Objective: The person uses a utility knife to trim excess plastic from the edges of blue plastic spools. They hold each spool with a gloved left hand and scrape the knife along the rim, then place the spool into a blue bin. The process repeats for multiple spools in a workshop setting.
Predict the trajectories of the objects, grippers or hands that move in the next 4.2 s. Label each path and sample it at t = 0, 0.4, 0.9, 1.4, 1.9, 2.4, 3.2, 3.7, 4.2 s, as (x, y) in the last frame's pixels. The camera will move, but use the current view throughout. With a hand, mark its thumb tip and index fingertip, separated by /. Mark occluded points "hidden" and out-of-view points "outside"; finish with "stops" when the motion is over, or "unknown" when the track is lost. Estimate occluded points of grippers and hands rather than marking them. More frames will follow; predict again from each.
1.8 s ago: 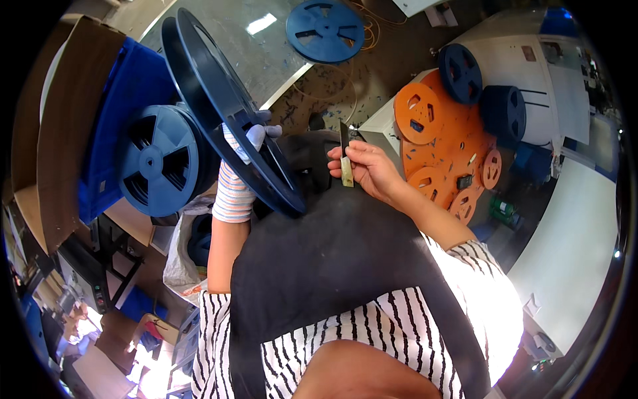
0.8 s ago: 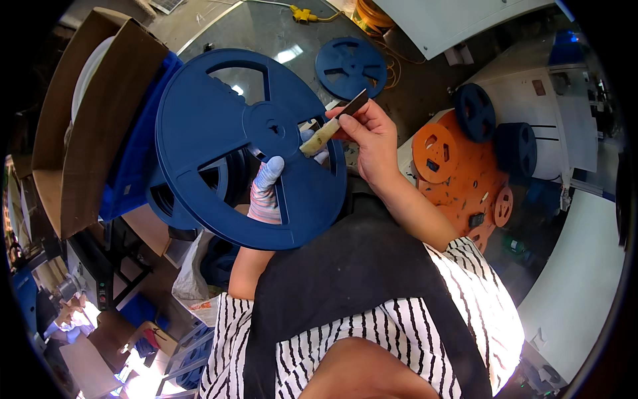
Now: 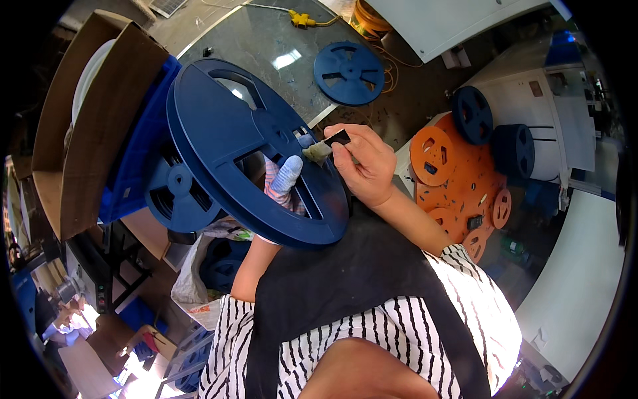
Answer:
blue plastic spool: (261, 150) (270, 146) (270, 141) (238, 150) (244, 153) (249, 151) (225, 148) (224, 168) (227, 182)
utility knife with pale handle: (325, 147) (324, 151) (335, 126) (348, 148) (325, 153) (333, 158) (332, 131) (296, 178) (323, 235)
left hand: (299, 157)/(298, 134) (306, 155)/(305, 138) (296, 151)/(310, 129) (221, 164)/(274, 140) (231, 165)/(284, 150) (243, 171)/(291, 150) (279, 139)/(253, 95) (280, 143)/(260, 106) (283, 155)/(259, 117)
right hand: (333, 146)/(340, 152) (330, 149)/(340, 158) (343, 128)/(332, 120) (356, 143)/(353, 137) (344, 150)/(339, 148) (355, 158)/(350, 154) (329, 120)/(338, 138) (296, 177)/(314, 176) (318, 237)/(342, 226)

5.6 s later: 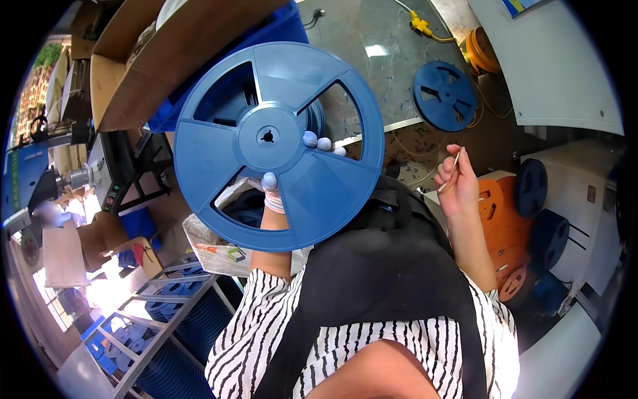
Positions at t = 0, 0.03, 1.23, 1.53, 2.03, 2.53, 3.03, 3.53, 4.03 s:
blue plastic spool: (273, 142) (270, 144) (253, 119) stops
blue plastic spool: (445, 96) (445, 96) (445, 96) (445, 96) (445, 96) (450, 98) (442, 137) (433, 142) (437, 158)
utility knife with pale handle: (452, 169) (451, 168) (449, 175) (447, 165) (454, 136) (466, 122) (492, 189) (451, 199) (439, 221)
left hand: (275, 181)/(306, 133) (270, 184)/(300, 136) (252, 133)/(223, 121) (314, 167)/(304, 138) (346, 185)/(330, 160) (364, 168)/(358, 140) (411, 147)/(437, 104) (391, 138)/(431, 113) (398, 141)/(436, 133)
right hand: (463, 148)/(451, 150) (461, 147)/(449, 147) (456, 163)/(452, 164) (455, 154)/(452, 155) (459, 128)/(457, 128) (467, 122)/(468, 123) (489, 187)/(491, 186) (449, 191)/(445, 188) (441, 219)/(447, 226)

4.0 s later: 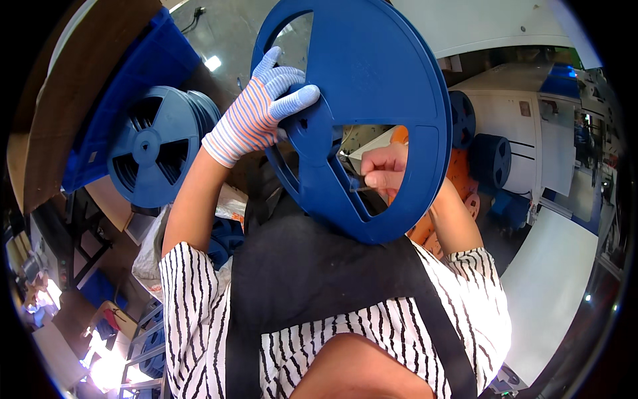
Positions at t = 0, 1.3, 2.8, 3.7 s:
blue plastic spool: (341, 118) (286, 112) (248, 117) (263, 135)
utility knife with pale handle: (361, 183) (331, 151) (320, 143) (329, 188)
left hand: (292, 114)/(326, 91) (313, 135)/(309, 108) (240, 97)/(298, 108) (268, 113)/(309, 143)
right hand: (363, 180)/(372, 185) (329, 156)/(336, 152) (338, 146)/(337, 141) (344, 188)/(349, 186)

